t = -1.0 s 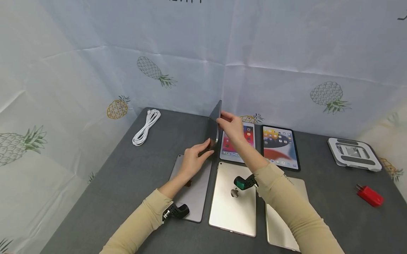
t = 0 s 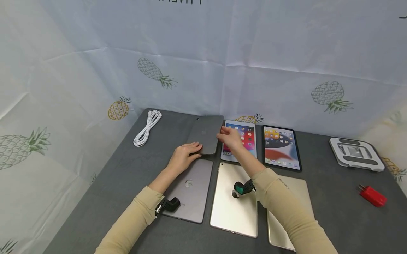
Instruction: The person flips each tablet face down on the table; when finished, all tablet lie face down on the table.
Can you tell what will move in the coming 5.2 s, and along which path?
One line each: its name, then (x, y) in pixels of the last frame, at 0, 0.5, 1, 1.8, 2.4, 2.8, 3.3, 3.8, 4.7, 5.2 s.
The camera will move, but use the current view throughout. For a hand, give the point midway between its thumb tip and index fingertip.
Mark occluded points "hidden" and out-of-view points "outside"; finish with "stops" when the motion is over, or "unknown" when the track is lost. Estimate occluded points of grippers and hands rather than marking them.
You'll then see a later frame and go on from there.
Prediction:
left hand: (200, 151) (201, 152) (201, 153) (202, 153) (222, 153) (226, 155) (224, 153) (223, 149) (229, 151) (232, 151)
right hand: (219, 131) (218, 132) (217, 132) (219, 132) (251, 137) (256, 148) (258, 150) (257, 151) (235, 131) (230, 129)

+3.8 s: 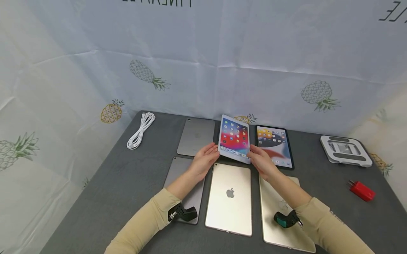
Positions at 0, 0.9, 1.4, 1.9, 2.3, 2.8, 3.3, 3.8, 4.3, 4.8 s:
left hand: (217, 149) (222, 151) (226, 151) (230, 143) (236, 141) (241, 150) (238, 152) (237, 157) (237, 160) (236, 161)
right hand: (250, 150) (228, 132) (223, 130) (227, 122) (233, 119) (243, 120) (247, 124) (251, 135) (250, 139) (248, 141)

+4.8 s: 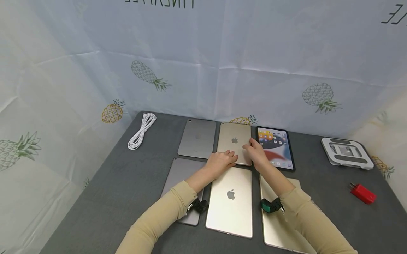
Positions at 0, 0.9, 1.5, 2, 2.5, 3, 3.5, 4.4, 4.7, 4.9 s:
left hand: (237, 162) (236, 163) (237, 163) (256, 161) (265, 161) (263, 160) (261, 159) (261, 161) stops
right hand: (249, 142) (246, 145) (247, 147) (280, 153) (298, 164) (297, 162) (300, 162) (268, 144) (256, 139) (258, 139)

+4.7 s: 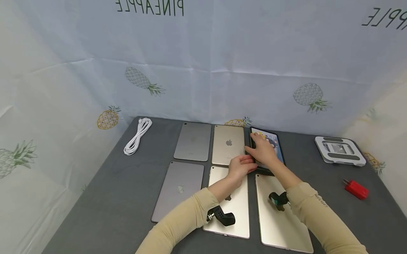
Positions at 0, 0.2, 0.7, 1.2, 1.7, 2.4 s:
small dark gray tablet with black bezel: (266, 148) (267, 148) (268, 145) (269, 140) (274, 142) (273, 144)
left hand: (257, 162) (258, 162) (266, 152) (271, 160) (267, 164) (265, 164)
right hand: (250, 140) (253, 140) (261, 131) (274, 124) (286, 128) (290, 133)

